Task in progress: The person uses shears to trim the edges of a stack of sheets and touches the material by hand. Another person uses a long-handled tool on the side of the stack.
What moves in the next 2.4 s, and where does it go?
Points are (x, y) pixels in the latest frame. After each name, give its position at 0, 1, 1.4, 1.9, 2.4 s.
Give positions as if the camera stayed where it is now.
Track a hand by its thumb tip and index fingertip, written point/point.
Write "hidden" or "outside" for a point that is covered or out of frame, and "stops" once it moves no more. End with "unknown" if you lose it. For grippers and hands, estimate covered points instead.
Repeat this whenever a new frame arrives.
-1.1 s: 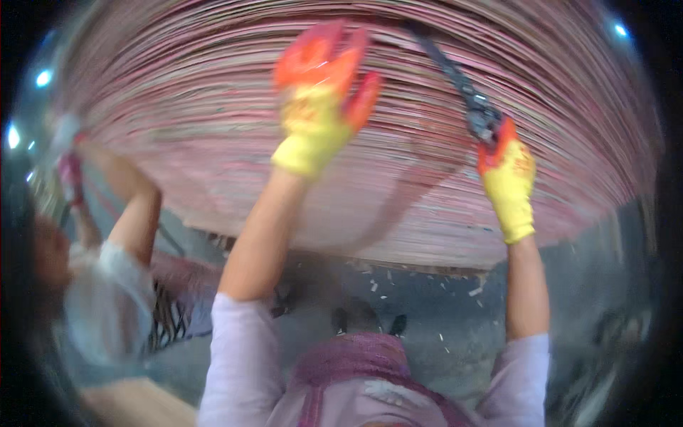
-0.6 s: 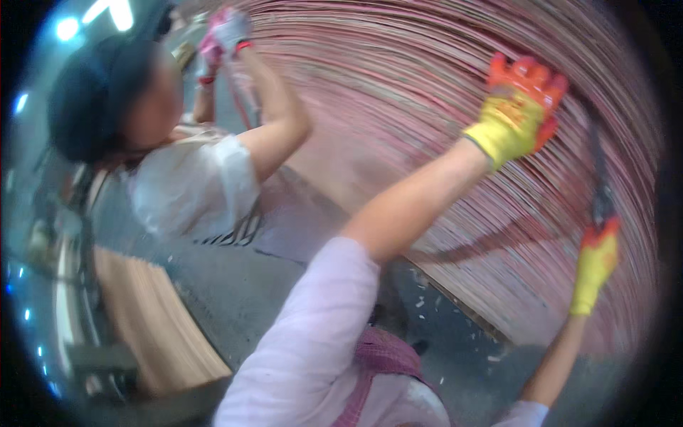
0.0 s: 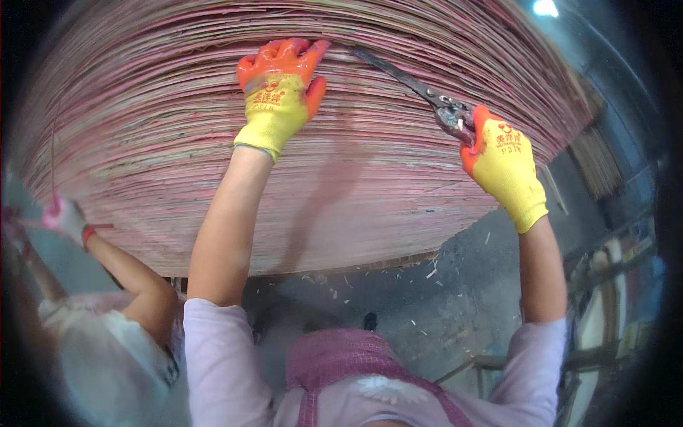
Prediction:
metal shears: (432, 96) (434, 95) (431, 99) (412, 231) (415, 254)
left hand: (320, 80)/(326, 46) (331, 76)/(337, 45) (327, 73)/(334, 44) (331, 68)/(335, 47) (348, 155)/(347, 121)
right hand: (471, 139)/(479, 128) (464, 135)/(477, 128) (448, 138)/(447, 138) (404, 259)/(405, 260) (403, 280)/(385, 277)

